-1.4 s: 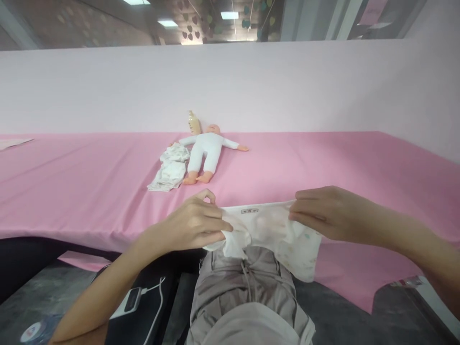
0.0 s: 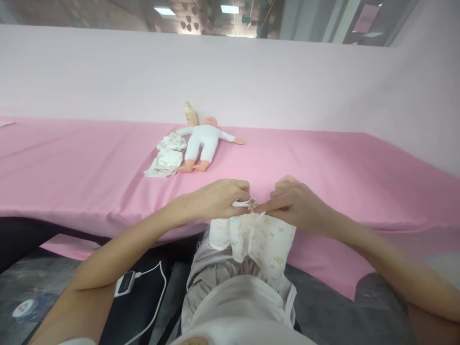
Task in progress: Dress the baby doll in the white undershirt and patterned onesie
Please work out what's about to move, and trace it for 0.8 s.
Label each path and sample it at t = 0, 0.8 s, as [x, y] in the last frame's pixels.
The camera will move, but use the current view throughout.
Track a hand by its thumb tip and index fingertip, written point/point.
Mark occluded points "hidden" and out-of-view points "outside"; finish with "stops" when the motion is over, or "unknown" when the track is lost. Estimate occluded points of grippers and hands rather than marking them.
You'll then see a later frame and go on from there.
left hand: [250, 208]/[238, 212] [246, 243]/[234, 214]
right hand: [263, 206]/[253, 213] [257, 249]/[258, 225]

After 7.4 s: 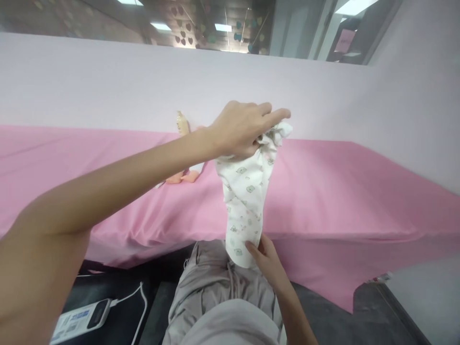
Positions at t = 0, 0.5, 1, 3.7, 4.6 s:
white baby shirt with green print: hidden hidden hidden [227, 145] [216, 148]
white baby pants with green print: [246, 196] [280, 220] [302, 191] [304, 182] [304, 182]
left hand: [256, 140]/[285, 116] [269, 260]/[296, 250] [282, 332]/[296, 323] [226, 117]/[222, 121] [217, 119]/[215, 112]
right hand: [244, 241]/[242, 232] [281, 241]/[272, 226] [312, 190]/[317, 192] [233, 123]/[229, 115] [228, 134]/[229, 138]

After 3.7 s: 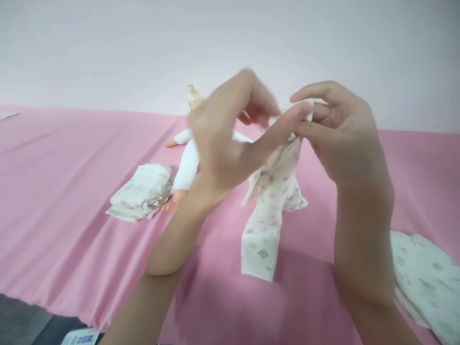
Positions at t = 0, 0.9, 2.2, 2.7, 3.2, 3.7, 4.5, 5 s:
baby doll in white suit: [190, 158] [190, 158] [190, 158] [190, 158] [190, 158] [190, 158] [190, 158] [204, 134]
white baby shirt with green print: [273, 192] hidden [294, 164] [359, 148] [307, 192] [281, 185] [279, 169] [299, 165]
left hand: [287, 113]/[269, 125] [252, 112]/[248, 92] [226, 110]/[241, 108] [197, 90]/[207, 85] [225, 138]/[226, 147] [243, 161]/[244, 163] [253, 151]/[251, 149] unknown
right hand: [295, 125]/[291, 102] [274, 150]/[275, 156] [373, 104]/[355, 88] unknown

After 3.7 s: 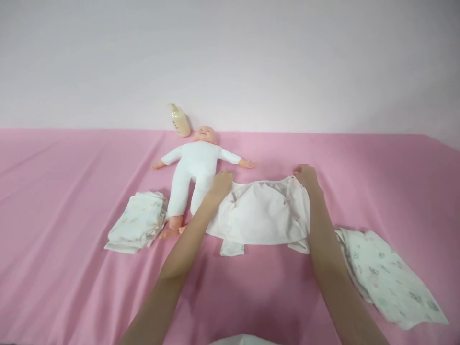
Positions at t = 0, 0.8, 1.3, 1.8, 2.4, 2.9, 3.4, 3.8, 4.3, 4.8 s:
baby doll in white suit: [198, 165] [198, 165] [193, 168] [220, 175] [264, 201] [264, 197] [266, 202] [270, 196] stops
white baby shirt with green print: [262, 213] [260, 197] [273, 202] [273, 202] [273, 202] [273, 202] [229, 202] [234, 204] [222, 197] [234, 202]
left hand: [231, 181]/[233, 181] [240, 169]/[238, 165] unknown
right hand: [294, 175]/[291, 174] [270, 172]/[278, 163] [201, 157]/[206, 158] [245, 153]/[243, 151] [281, 190]/[279, 182] [232, 184]/[223, 173] [244, 163]/[246, 154] [237, 171]/[231, 160] [232, 174]/[228, 168] [236, 177]/[232, 172]

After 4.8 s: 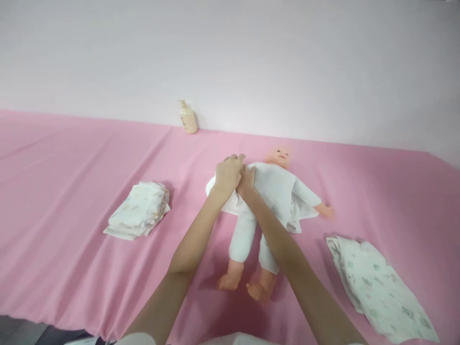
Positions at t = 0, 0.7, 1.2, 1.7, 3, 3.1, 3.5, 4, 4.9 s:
baby doll in white suit: [268, 196] [265, 198] [264, 198] [258, 209] [261, 212] [261, 212] [259, 211] [256, 211] [252, 210]
white baby shirt with green print: [234, 197] [234, 194] [229, 198] [222, 183] [242, 193] [244, 193] [245, 193] stops
left hand: [234, 167]/[242, 158] [232, 169]/[230, 169] [243, 168]/[241, 168] [259, 169]/[257, 170] [274, 191]/[283, 180] [277, 196]/[288, 191] [285, 199]/[288, 177] [282, 188]/[280, 184] [287, 185]/[286, 177]
right hand: [237, 177]/[234, 171] [282, 167]/[280, 170] [280, 166]/[280, 172] [264, 169]/[265, 175] [300, 186]/[303, 194] [299, 186]/[302, 194] [305, 177]/[304, 182] [283, 182]/[289, 178] [321, 175]/[317, 165]

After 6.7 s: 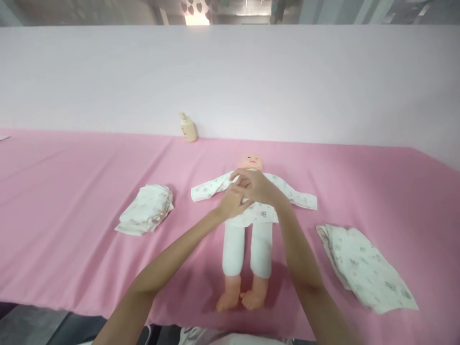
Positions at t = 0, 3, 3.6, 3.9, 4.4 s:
white baby shirt with green print: [252, 206] [210, 258] stops
white baby pants with green print: [363, 267] [363, 267] [363, 267] [340, 276] [288, 334]
right hand: [234, 189]/[231, 186] [250, 313]/[250, 292] [332, 296]/[341, 274] [366, 298]/[359, 282] outside

